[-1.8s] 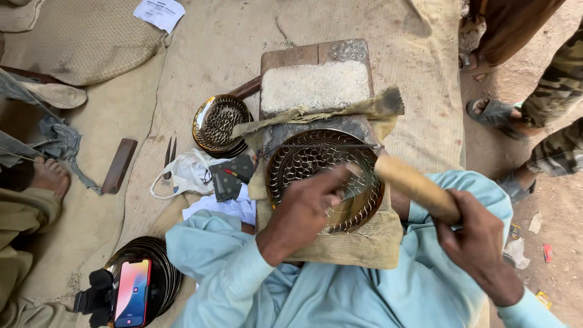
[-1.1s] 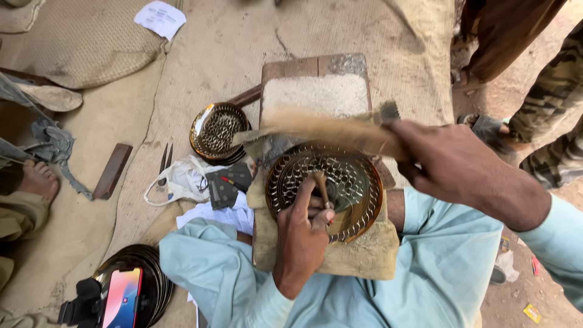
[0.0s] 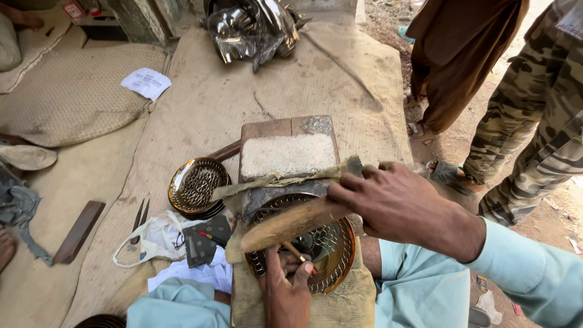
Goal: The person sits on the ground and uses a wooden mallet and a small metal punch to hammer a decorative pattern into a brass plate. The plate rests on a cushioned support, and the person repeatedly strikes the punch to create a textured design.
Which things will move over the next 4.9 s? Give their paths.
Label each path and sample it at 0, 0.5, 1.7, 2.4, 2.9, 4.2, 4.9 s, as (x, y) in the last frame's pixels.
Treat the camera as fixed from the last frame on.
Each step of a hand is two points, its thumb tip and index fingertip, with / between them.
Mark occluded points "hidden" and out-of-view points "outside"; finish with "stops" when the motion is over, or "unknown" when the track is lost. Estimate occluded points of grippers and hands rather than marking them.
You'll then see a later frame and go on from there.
wooden mallet stick: (302, 219) (299, 214) (366, 210) (427, 252) (327, 213) (418, 319) (401, 265)
small metal punch: (297, 254) (294, 252) (297, 229) (343, 252) (294, 242) (357, 287) (350, 260)
left hand: (308, 264)/(287, 235) (308, 260)/(282, 236) (305, 248)/(301, 212) (318, 259)/(358, 240) (305, 247)/(290, 229) (333, 271)/(370, 283) (314, 253)/(360, 252)
right hand: (363, 215)/(335, 185) (360, 212)/(331, 183) (368, 253)/(379, 237) (407, 266)/(424, 241) (390, 222)/(366, 180) (391, 295)/(414, 282) (394, 277)/(410, 258)

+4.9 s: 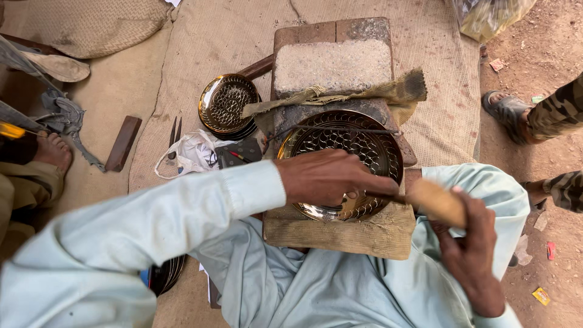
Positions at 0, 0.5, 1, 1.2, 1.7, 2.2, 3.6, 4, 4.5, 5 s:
wooden mallet stick: (441, 204) (439, 114) (363, 130) (355, 131) (353, 148) (400, 130) (457, 241) (512, 281) (454, 194) (435, 121)
small metal punch: (387, 196) (351, 167) (336, 162) (327, 163) (335, 175) (353, 159) (397, 201) (399, 217) (390, 180) (362, 156)
left hand: (347, 186)/(400, 187) (339, 183)/(355, 150) (336, 175)/(334, 139) (335, 174)/(321, 145) (341, 174)/(332, 159) (349, 174)/(353, 135) (362, 204)/(417, 203) (365, 203)/(416, 217) (363, 184)/(412, 169) (346, 173)/(362, 138)
right hand: (431, 215)/(454, 197) (441, 169)/(445, 117) (434, 144)/(416, 100) (432, 139)/(406, 101) (430, 144)/(412, 106) (452, 158)/(460, 145) (429, 222)/(441, 225) (439, 223)/(456, 225) (442, 201)/(457, 200) (456, 172)/(467, 152)

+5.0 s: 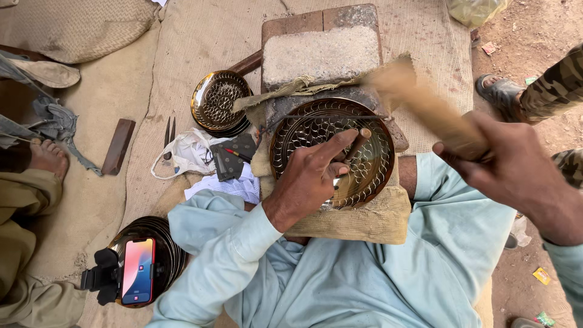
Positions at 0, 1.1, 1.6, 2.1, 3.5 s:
wooden mallet stick: (428, 109) (352, 102) (408, 146) (455, 226) (423, 155)
small metal punch: (355, 149) (330, 152) (352, 165) (393, 203) (345, 156)
left hand: (340, 167)/(355, 131) (343, 168)/(327, 137) (349, 173)/(369, 136) (357, 194)/(408, 197) (341, 175)/(346, 139)
right hand: (451, 159)/(461, 139) (436, 124)/(430, 101) (451, 169)/(457, 155) (424, 199)/(442, 200) (435, 182)/(447, 156)

